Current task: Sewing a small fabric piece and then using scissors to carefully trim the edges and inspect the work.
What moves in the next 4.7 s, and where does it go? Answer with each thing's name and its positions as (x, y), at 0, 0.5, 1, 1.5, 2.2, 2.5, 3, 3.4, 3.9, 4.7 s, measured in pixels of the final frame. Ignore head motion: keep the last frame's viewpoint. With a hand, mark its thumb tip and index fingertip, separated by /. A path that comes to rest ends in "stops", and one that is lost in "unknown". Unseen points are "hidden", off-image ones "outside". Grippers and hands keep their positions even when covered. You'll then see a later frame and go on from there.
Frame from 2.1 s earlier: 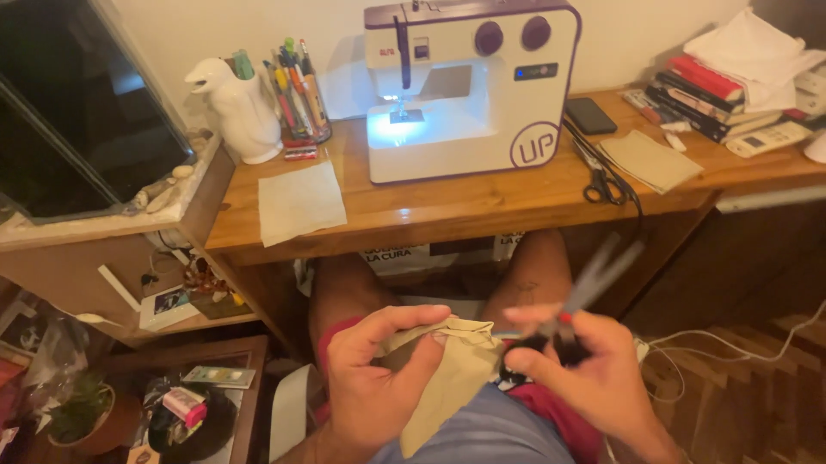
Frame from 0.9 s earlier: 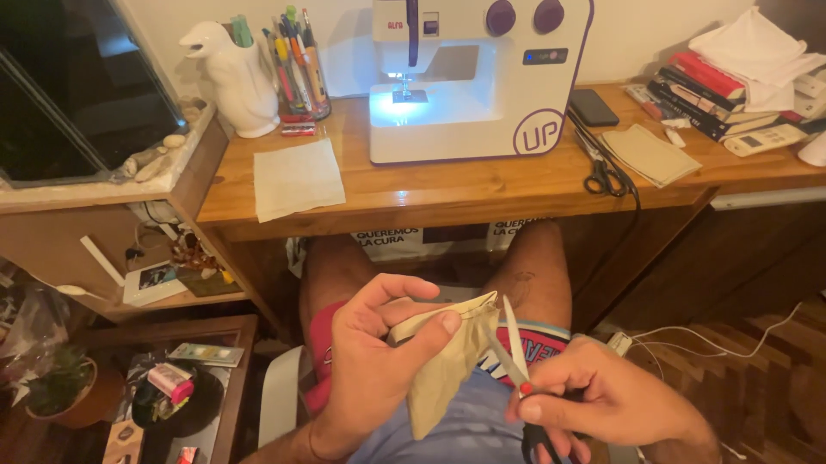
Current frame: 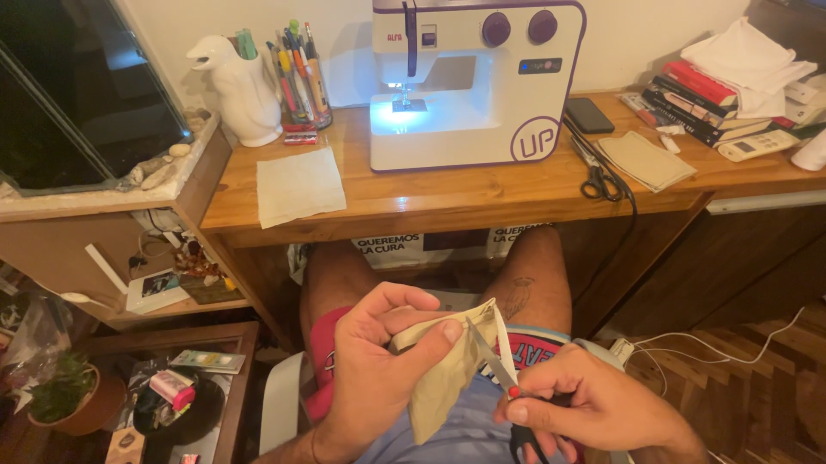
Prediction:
black-handled scissors with red pivot: (514, 392) (516, 397) (514, 391) (516, 397) (520, 393) (517, 396) (514, 392) (671, 307) (520, 386) (521, 391)
right hand: (511, 412)/(504, 431) (515, 418)/(505, 433) (511, 413)/(503, 431) (513, 418)/(507, 437) (513, 407)/(506, 427) (511, 416)/(503, 434) (505, 410)/(508, 434) (612, 326)/(592, 339) (511, 401)/(543, 435) (516, 408)/(515, 430)

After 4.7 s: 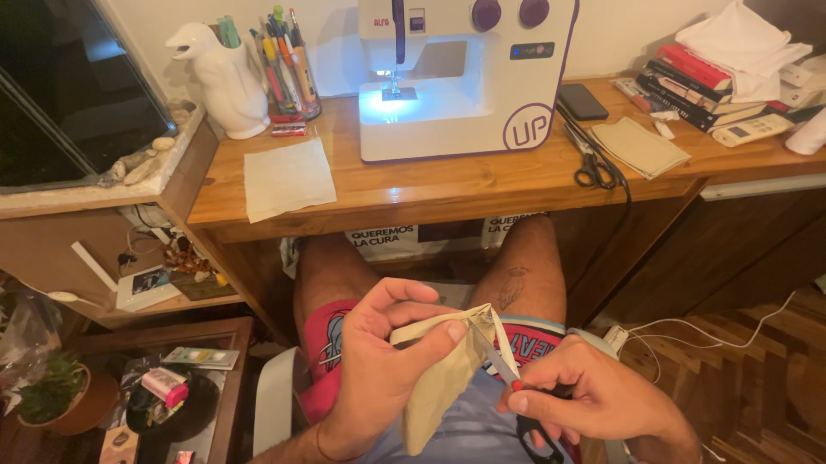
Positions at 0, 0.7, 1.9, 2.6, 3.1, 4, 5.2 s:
black-handled scissors with red pivot: (516, 384) (518, 386) (516, 319) (523, 375) (522, 373) (507, 375) (649, 294)
left hand: (459, 322)/(435, 305) (451, 317)/(431, 301) (461, 320)/(446, 293) (461, 315)/(443, 289) (460, 315)/(443, 292) (460, 314)/(467, 332) (472, 313)/(473, 334)
right hand: (511, 402)/(510, 424) (513, 406)/(510, 425) (516, 333)/(516, 362) (518, 384)/(514, 417) (516, 382)/(510, 416) (505, 387)/(496, 413) (636, 280)/(611, 286)

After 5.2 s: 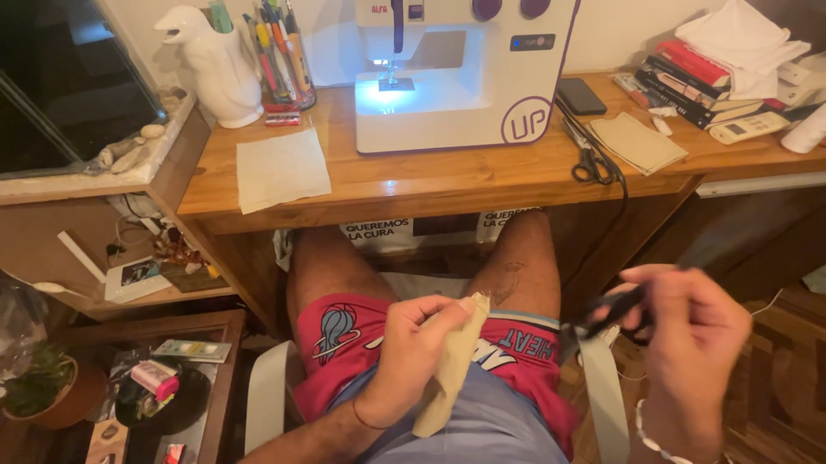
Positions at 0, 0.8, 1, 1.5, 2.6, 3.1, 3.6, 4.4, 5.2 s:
beige stitched fabric piece: (453, 361) (479, 365) (484, 363) (486, 360) (465, 362) stops
black-handled scissors with red pivot: (648, 289) (534, 290) (531, 292) (546, 281) (525, 380) stops
left hand: (469, 306)/(471, 327) (477, 332)/(480, 302) (485, 335)/(483, 312) (478, 334)/(486, 329) (469, 334)/(470, 319) stops
right hand: (635, 275)/(610, 281) (507, 315)/(508, 329) (503, 316)/(508, 332) (521, 301)/(520, 316) (519, 400)/(561, 420) (516, 397)/(550, 417) stops

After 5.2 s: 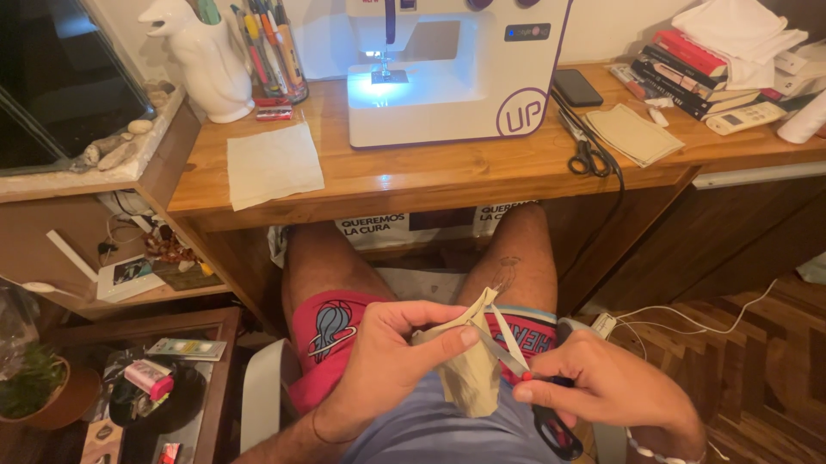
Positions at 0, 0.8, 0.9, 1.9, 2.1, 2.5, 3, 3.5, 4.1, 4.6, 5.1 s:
beige stitched fabric piece: (470, 361) (472, 361) (472, 362) (470, 368) (471, 368) (475, 371) (488, 369) (471, 363) (460, 365) stops
black-handled scissors with red pivot: (527, 375) (530, 368) (530, 371) (530, 380) (529, 379) (521, 371) (613, 272) (535, 371) (527, 376) stops
left hand: (473, 332)/(475, 315) (475, 334)/(478, 319) (474, 334)/(478, 319) (478, 342)/(479, 322) (480, 343)/(482, 324) (482, 342)/(484, 332) (487, 353)/(495, 325) (477, 338)/(480, 320) (469, 334)/(470, 324) stops
right hand: (519, 395)/(557, 412) (521, 387)/(550, 406) (522, 390)/(553, 408) (523, 401)/(562, 414) (521, 398)/(559, 416) (510, 389)/(549, 400) (596, 276)/(572, 291) (525, 387)/(554, 407) (520, 395)/(553, 411) stops

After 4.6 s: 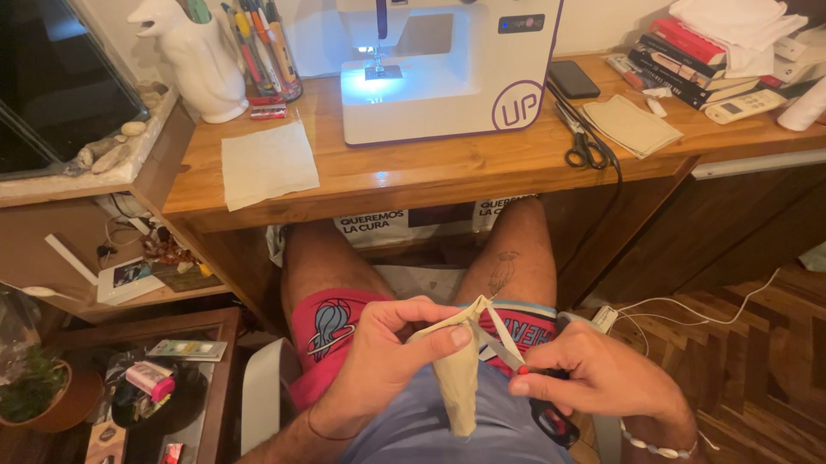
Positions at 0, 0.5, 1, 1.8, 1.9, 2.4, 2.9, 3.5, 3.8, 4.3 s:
black-handled scissors with red pivot: (523, 370) (523, 372) (521, 371) (523, 372) (521, 372) (545, 342) (526, 374) stops
right hand: (513, 389)/(554, 406) (514, 391)/(554, 408) (512, 389)/(551, 406) (514, 390)/(552, 409) (513, 390)/(551, 408) (524, 361)/(530, 386) (520, 391)/(555, 408) stops

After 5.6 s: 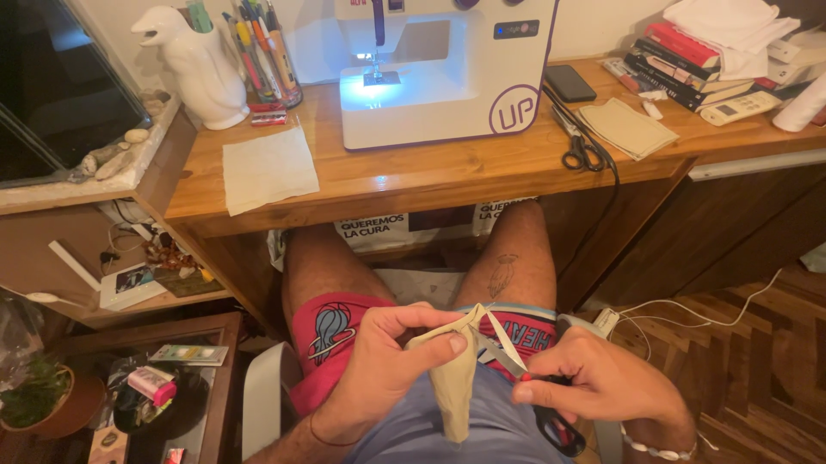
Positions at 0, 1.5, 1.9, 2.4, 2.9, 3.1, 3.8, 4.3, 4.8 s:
black-handled scissors with red pivot: (525, 376) (528, 375) (527, 376) (528, 378) (532, 354) (547, 335) (524, 378) (528, 382) (530, 383)
right hand: (517, 395)/(551, 415) (519, 395)/(553, 415) (518, 396)/(556, 414) (519, 396)/(555, 415) (517, 374)/(543, 397) (527, 351)/(527, 378) (514, 397)/(556, 416) (516, 400)/(557, 419) (519, 401)/(562, 415)

